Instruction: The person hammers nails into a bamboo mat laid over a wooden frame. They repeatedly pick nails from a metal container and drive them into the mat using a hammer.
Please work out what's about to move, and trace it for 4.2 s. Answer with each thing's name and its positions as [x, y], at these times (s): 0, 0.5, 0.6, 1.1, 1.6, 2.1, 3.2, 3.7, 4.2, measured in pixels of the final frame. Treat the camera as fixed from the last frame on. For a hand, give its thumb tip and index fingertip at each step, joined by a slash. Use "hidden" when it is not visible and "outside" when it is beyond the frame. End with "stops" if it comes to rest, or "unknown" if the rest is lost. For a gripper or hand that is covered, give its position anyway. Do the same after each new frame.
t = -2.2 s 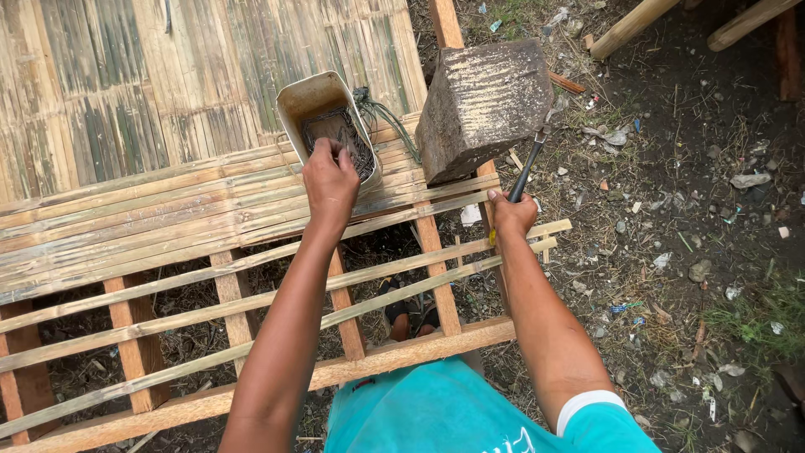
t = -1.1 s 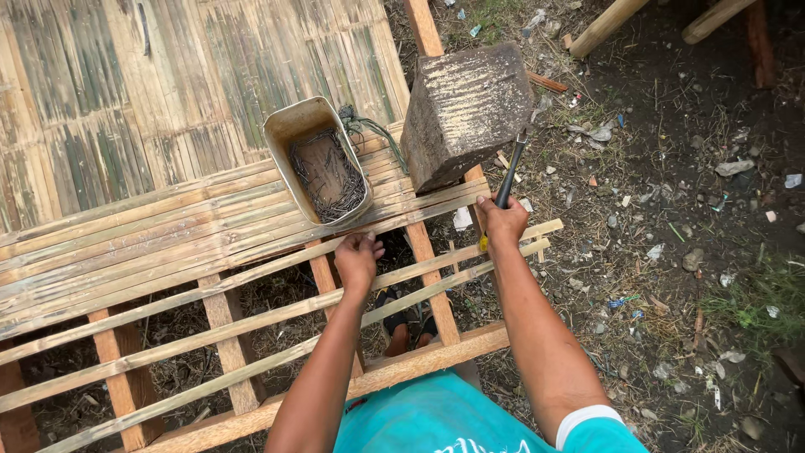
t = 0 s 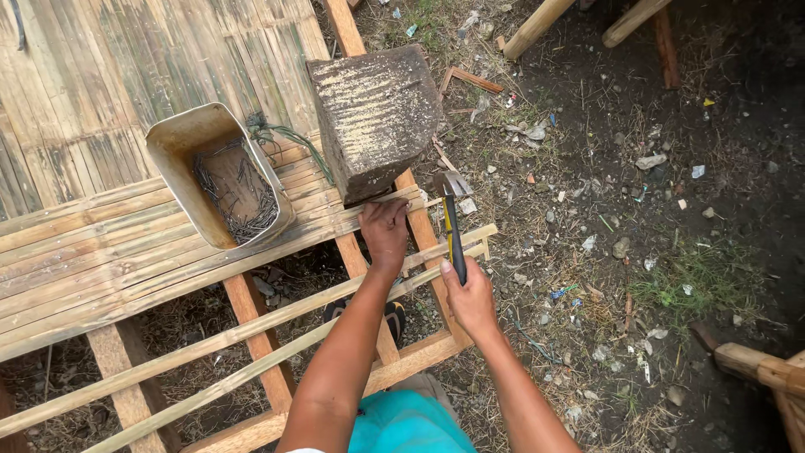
claw hammer with black and yellow handle: [453, 233] [441, 237] [457, 241] [436, 236] [437, 239] [425, 259] [393, 252] [401, 252] [434, 258]
small steel nail: hidden hidden hidden hidden hidden hidden [341, 235] [346, 217] hidden
left hand: [407, 204]/[407, 199] [407, 204]/[405, 201] [407, 203]/[405, 200] [398, 214]/[394, 190] [230, 152]/[229, 144] [251, 188]/[253, 181] [337, 233]/[334, 223] [346, 220]/[348, 215] [345, 229]/[343, 216]
right hand: [446, 261]/[450, 273] [448, 268]/[450, 273] [452, 269]/[452, 272] [449, 264]/[452, 269] [445, 266]/[450, 275] [434, 284]/[442, 297] [401, 274]/[412, 281] [424, 288]/[428, 302] [434, 300]/[429, 303]

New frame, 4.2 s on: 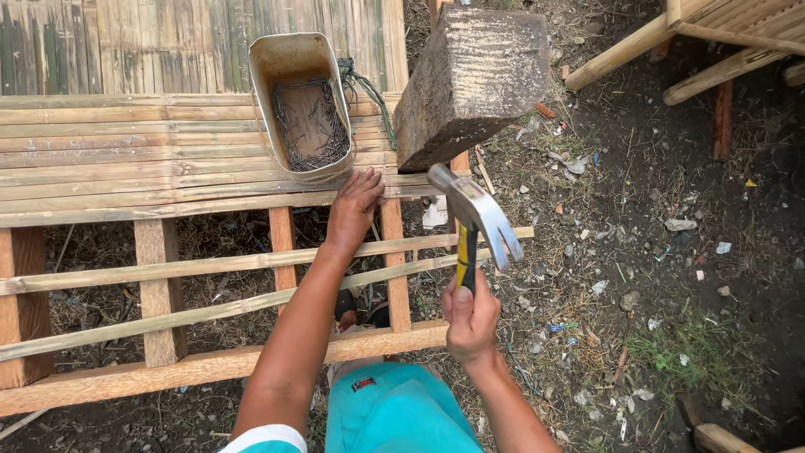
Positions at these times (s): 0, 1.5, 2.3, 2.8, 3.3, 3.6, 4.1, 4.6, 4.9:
claw hammer with black and yellow handle: [468, 245] [518, 206] [496, 197] [490, 202] [491, 200] [490, 199] [490, 200] [482, 200] [475, 198]
long greenish bamboo slat: [161, 322] [153, 270] [153, 215] [164, 203] [169, 198] [161, 200] [159, 206] [151, 210] [140, 208]
small steel nail: hidden hidden hidden hidden hidden hidden hidden [356, 176] [395, 185]
left hand: [384, 197]/[387, 184] [302, 259]/[319, 237] [306, 215]/[321, 198] [313, 209]/[317, 197] [349, 207]/[362, 193] [384, 177]/[379, 178] [344, 143]/[342, 137] [359, 184]/[353, 185] [430, 208]/[433, 197]
right hand: [458, 283]/[448, 286] [485, 221]/[492, 213] [480, 198]/[482, 198] [472, 200]/[476, 202] [468, 200]/[474, 201] [466, 199]/[471, 201] [466, 203]/[471, 205] [456, 206]/[460, 210] [449, 200]/[457, 205]

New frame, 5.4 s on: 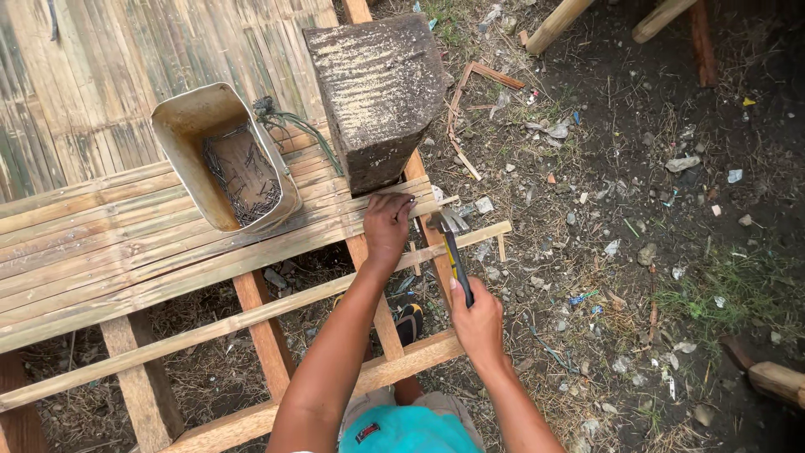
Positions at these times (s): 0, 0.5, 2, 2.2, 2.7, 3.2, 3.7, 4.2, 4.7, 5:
claw hammer with black and yellow handle: [455, 262] [461, 242] [432, 246] [390, 258] [413, 282] [385, 266] [398, 266] [383, 260] [394, 242] [390, 250]
small steel nail: hidden hidden hidden hidden hidden [335, 235] [351, 225] [351, 222] hidden hidden
left hand: [409, 201]/[410, 196] [418, 204]/[417, 199] [281, 185]/[277, 172] [284, 178]/[275, 165] [267, 166]/[269, 161] [333, 242]/[334, 234] [350, 223]/[350, 218] [351, 222]/[352, 219] [330, 236]/[344, 218] [335, 237]/[349, 220]
right hand: [454, 274]/[458, 277] [469, 279]/[461, 287] [438, 272]/[442, 286] [399, 289]/[406, 305] [413, 304]/[421, 319] [388, 296]/[396, 306] [403, 294]/[400, 315] [387, 292]/[390, 305] [391, 285]/[393, 289] [391, 289]/[401, 297]

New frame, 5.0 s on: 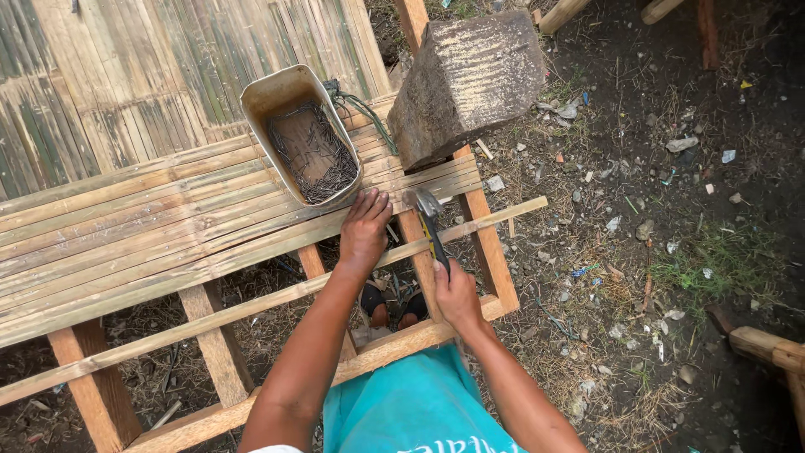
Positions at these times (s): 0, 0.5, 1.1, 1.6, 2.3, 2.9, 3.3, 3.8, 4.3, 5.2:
claw hammer with black and yellow handle: [433, 239] [453, 240] [434, 248] [371, 271] [549, 291] [513, 189] [508, 184] [493, 186] [491, 186] [519, 218]
long tan bamboo slat: [204, 325] [204, 325] [204, 325] [204, 325] [186, 352] [217, 303] [209, 314] [210, 318] [202, 299] [213, 293]
small steel nail: hidden hidden hidden [290, 247] hidden hidden hidden hidden hidden [468, 195]
left hand: [379, 226]/[392, 210] [333, 146]/[330, 137] [336, 173]/[329, 168] [289, 246]/[285, 238] [414, 266]/[422, 258] [358, 259]/[367, 244] [355, 233]/[354, 227] [346, 254]/[350, 257] [335, 232]/[336, 241] [467, 195]/[464, 191]
right hand: [436, 274]/[441, 283] [446, 266]/[442, 277] [443, 272]/[450, 280] [388, 299]/[400, 301] [526, 312]/[523, 322] [490, 193]/[493, 191] [488, 193]/[491, 195] [476, 195]/[479, 197] [475, 196]/[479, 196] [521, 242]/[507, 246]

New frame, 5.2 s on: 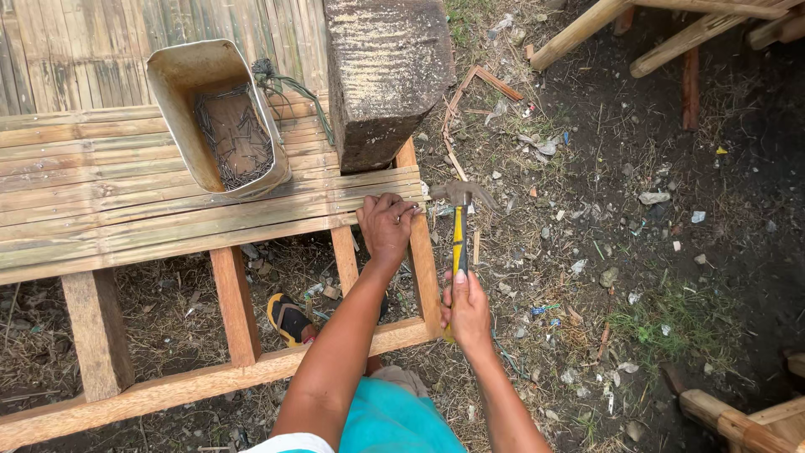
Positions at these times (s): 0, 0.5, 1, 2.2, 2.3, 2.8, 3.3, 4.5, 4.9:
claw hammer with black and yellow handle: [459, 245] [450, 259] [470, 248] [364, 260] [365, 254] [374, 266] [390, 263] [379, 252] [403, 265]
small steel nail: hidden hidden hidden hidden hidden hidden [332, 223] [349, 215] hidden
left hand: [414, 210]/[412, 205] [415, 212]/[415, 204] [397, 224]/[403, 183] [285, 160]/[285, 151] [280, 147]/[281, 146] [260, 124]/[257, 125] [328, 223]/[328, 215] [347, 216]/[351, 211] [311, 222]/[317, 208]
right hand: [455, 272]/[443, 273] [447, 288]/[452, 289] [469, 295]/[469, 301] [370, 291]/[375, 297] [372, 298]/[377, 302] [370, 303]/[379, 308] [384, 297]/[388, 299] [386, 290]/[393, 294] [406, 306]/[407, 314]

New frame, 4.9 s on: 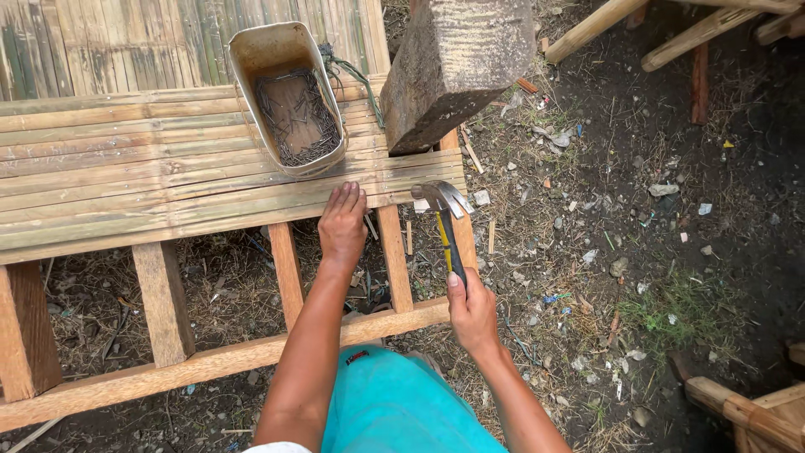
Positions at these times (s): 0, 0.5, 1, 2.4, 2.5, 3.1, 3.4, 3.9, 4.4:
claw hammer with black and yellow handle: [449, 242] [470, 225] [417, 233] [329, 239] [324, 231] [300, 226] [312, 227] [315, 257] [303, 249]
small steel nail: hidden hidden hidden [269, 191] [282, 184] [287, 192] [292, 190] hidden hidden
left hand: [356, 206]/[361, 193] [355, 203]/[362, 192] [366, 207]/[366, 200] [272, 183]/[270, 170] [278, 184]/[279, 176] [288, 195]/[291, 188] [288, 197]/[290, 189] [153, 218]/[152, 213] [174, 205]/[171, 184]
right hand: [454, 278]/[452, 288] [451, 261]/[444, 264] [427, 263]/[433, 264] [340, 273]/[353, 280] [330, 261]/[346, 267] [310, 257]/[321, 263] [317, 260]/[329, 265] [321, 284]/[333, 292] [304, 288]/[319, 296]

